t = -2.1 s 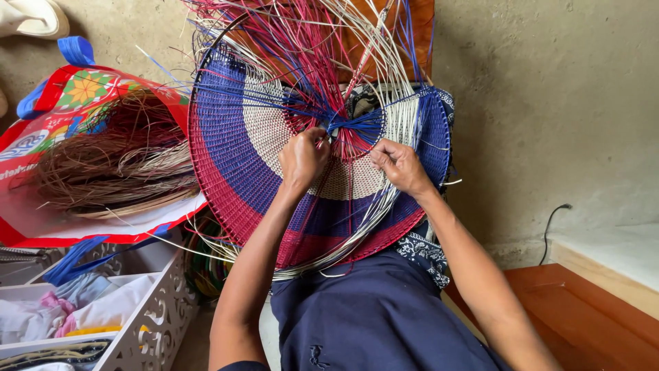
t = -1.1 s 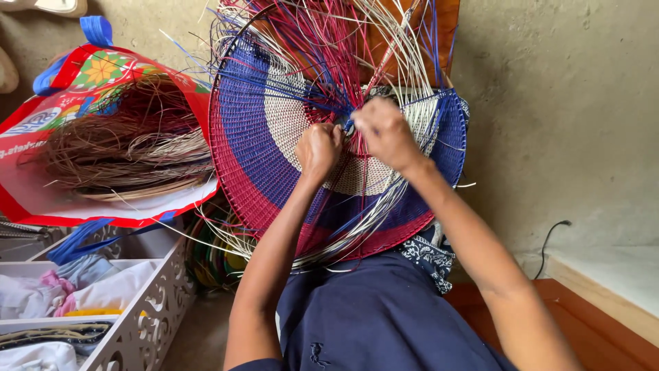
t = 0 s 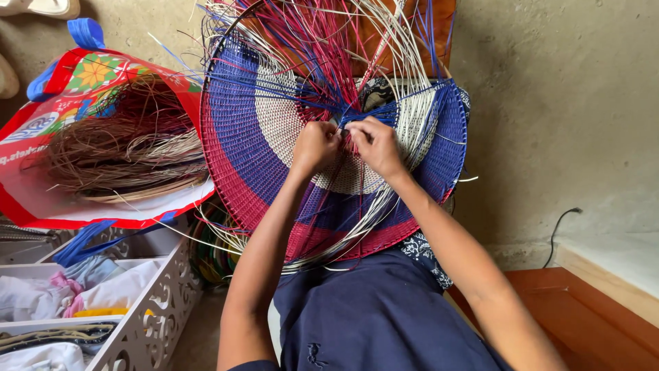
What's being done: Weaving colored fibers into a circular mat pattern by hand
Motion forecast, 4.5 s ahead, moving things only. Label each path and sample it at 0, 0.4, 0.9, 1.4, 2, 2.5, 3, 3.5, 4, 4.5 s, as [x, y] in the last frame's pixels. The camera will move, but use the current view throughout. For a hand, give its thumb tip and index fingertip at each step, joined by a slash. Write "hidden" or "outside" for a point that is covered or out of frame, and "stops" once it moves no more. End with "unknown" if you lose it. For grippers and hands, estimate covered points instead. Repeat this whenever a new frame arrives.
left hand: [336, 139]/[337, 134] [337, 143]/[339, 138] [337, 138]/[341, 132] [340, 137]/[342, 131] [338, 138]/[342, 131] [341, 139]/[338, 128] [331, 126]/[332, 131] [319, 119]/[324, 120] [321, 103]/[326, 109] [326, 103]/[327, 111]
right hand: [350, 133]/[343, 126] [348, 139]/[346, 128] [349, 135]/[346, 141] [348, 137]/[346, 134] [350, 133]/[346, 129] [351, 131]/[350, 133] [354, 109]/[344, 115] [344, 130]/[350, 128] [340, 138]/[335, 125] [349, 138]/[343, 137]

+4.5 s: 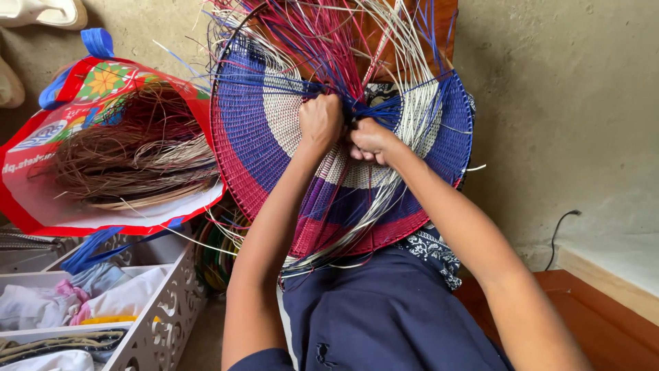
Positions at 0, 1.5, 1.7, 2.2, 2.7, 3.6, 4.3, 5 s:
left hand: [330, 107]/[331, 114] [341, 143]/[345, 138] [341, 144]/[344, 138] [337, 133]/[337, 133] [340, 134]/[339, 136] [341, 137]/[342, 132] [331, 132]/[330, 128] [321, 124]/[321, 123]
right hand: [353, 141]/[346, 140] [368, 147]/[371, 148] [365, 145]/[369, 146] [365, 137]/[364, 137] [352, 138]/[348, 136] [356, 133]/[349, 134] [356, 129]/[351, 133] [350, 140]/[343, 126]

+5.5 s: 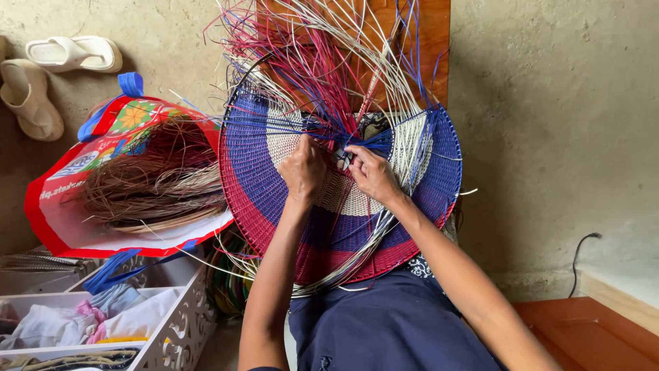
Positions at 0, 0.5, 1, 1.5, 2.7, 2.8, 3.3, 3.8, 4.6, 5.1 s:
round red, blue and cream woven mat with loose fibers: [341, 164] [337, 162] [330, 144] [334, 153] [327, 174] [330, 169] [328, 171] stops
left hand: [312, 147]/[312, 147] [251, 129]/[247, 134] [206, 152]/[206, 154] [237, 127]/[219, 108] [379, 163]/[377, 166] [380, 163]/[380, 163] [382, 149]/[379, 142] [385, 152]/[384, 154] [386, 157]/[388, 153] [389, 161]/[384, 157]
right hand: [353, 167]/[345, 150] [353, 162]/[347, 143] [440, 122]/[443, 113] [435, 180]/[438, 173] unknown

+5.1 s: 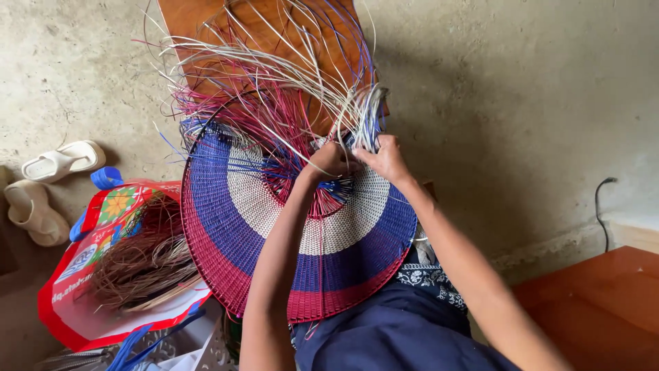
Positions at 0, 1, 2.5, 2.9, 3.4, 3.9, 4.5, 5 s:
round red, blue and cream woven mat with loose fibers: [301, 201] [294, 202] [291, 203] [288, 203] [288, 198] [288, 208] stops
right hand: [354, 150]/[363, 151] [360, 158]/[365, 153] [358, 167]/[362, 163] [361, 161]/[365, 156] [363, 166]/[368, 163] [356, 156]/[362, 151] [358, 159]/[373, 148] [360, 177]/[364, 172]

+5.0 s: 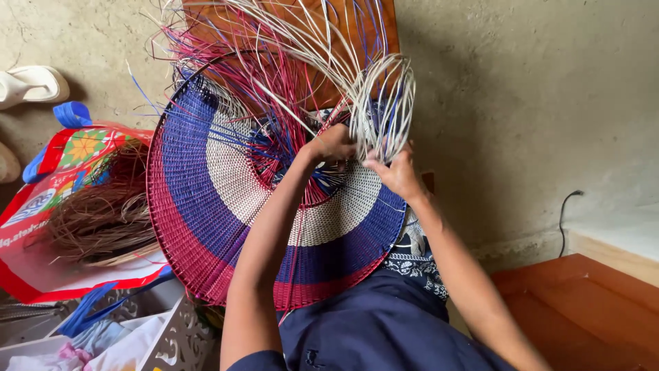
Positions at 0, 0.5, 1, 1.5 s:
right hand: [362, 162]/[368, 158] [363, 142]/[370, 132] [370, 143]/[374, 142] [364, 167]/[372, 164]

